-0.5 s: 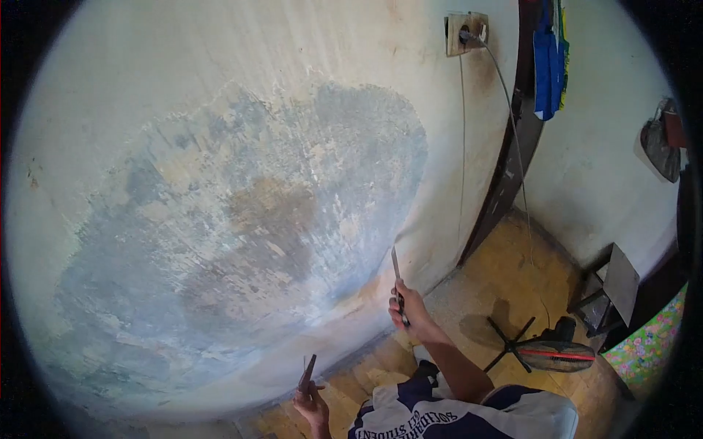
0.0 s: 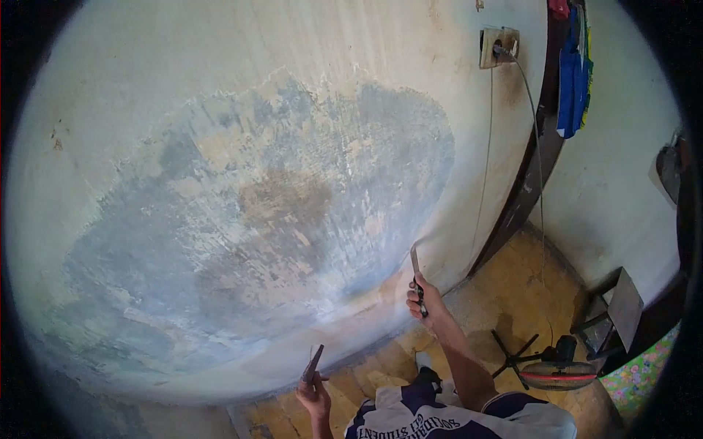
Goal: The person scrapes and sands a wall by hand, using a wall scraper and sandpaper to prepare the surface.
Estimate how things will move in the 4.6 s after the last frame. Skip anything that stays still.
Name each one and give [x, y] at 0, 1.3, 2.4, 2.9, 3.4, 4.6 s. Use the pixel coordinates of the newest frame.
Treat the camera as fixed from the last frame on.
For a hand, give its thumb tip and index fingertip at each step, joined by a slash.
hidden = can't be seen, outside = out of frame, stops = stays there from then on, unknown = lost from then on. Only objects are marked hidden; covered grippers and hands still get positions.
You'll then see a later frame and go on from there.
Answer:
metal scraper with dark handle: [418, 281] [423, 281] [429, 295] [417, 273] [417, 273] [411, 276]
folded sandpaper: [313, 364] [311, 366] [333, 361] [350, 354] [360, 345] [361, 357]
left hand: [315, 375]/[312, 365] [316, 376]/[313, 372] [339, 369]/[338, 364] [356, 362]/[353, 355] [368, 353]/[362, 347] [368, 362]/[366, 357]
right hand: [419, 273]/[413, 288] [424, 271]/[417, 286] [413, 303]/[425, 294] [409, 302]/[426, 296] [414, 313]/[426, 305] [413, 330]/[409, 329]

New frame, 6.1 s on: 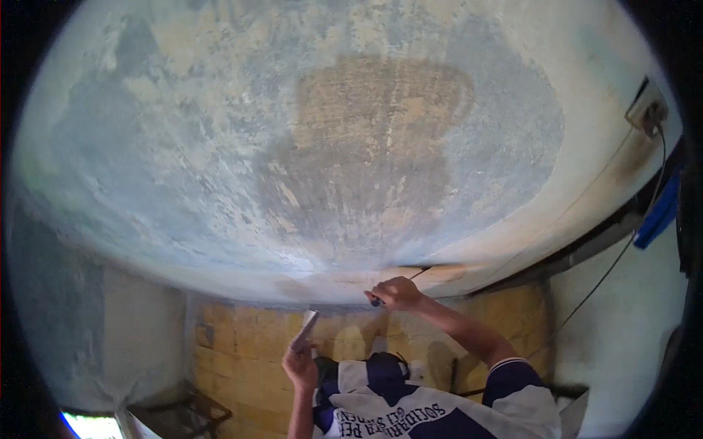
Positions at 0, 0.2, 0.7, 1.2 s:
metal scraper with dark handle: [391, 291] [378, 321] [429, 350] [401, 296]
folded sandpaper: [304, 331] [312, 331] [287, 310] [260, 320]
left hand: [306, 345]/[305, 334] [310, 345]/[313, 335] [283, 323]/[289, 312] [257, 330]/[262, 320]
right hand: [371, 302]/[374, 297] [371, 326]/[375, 313] [418, 352]/[428, 350] [399, 300]/[402, 293]

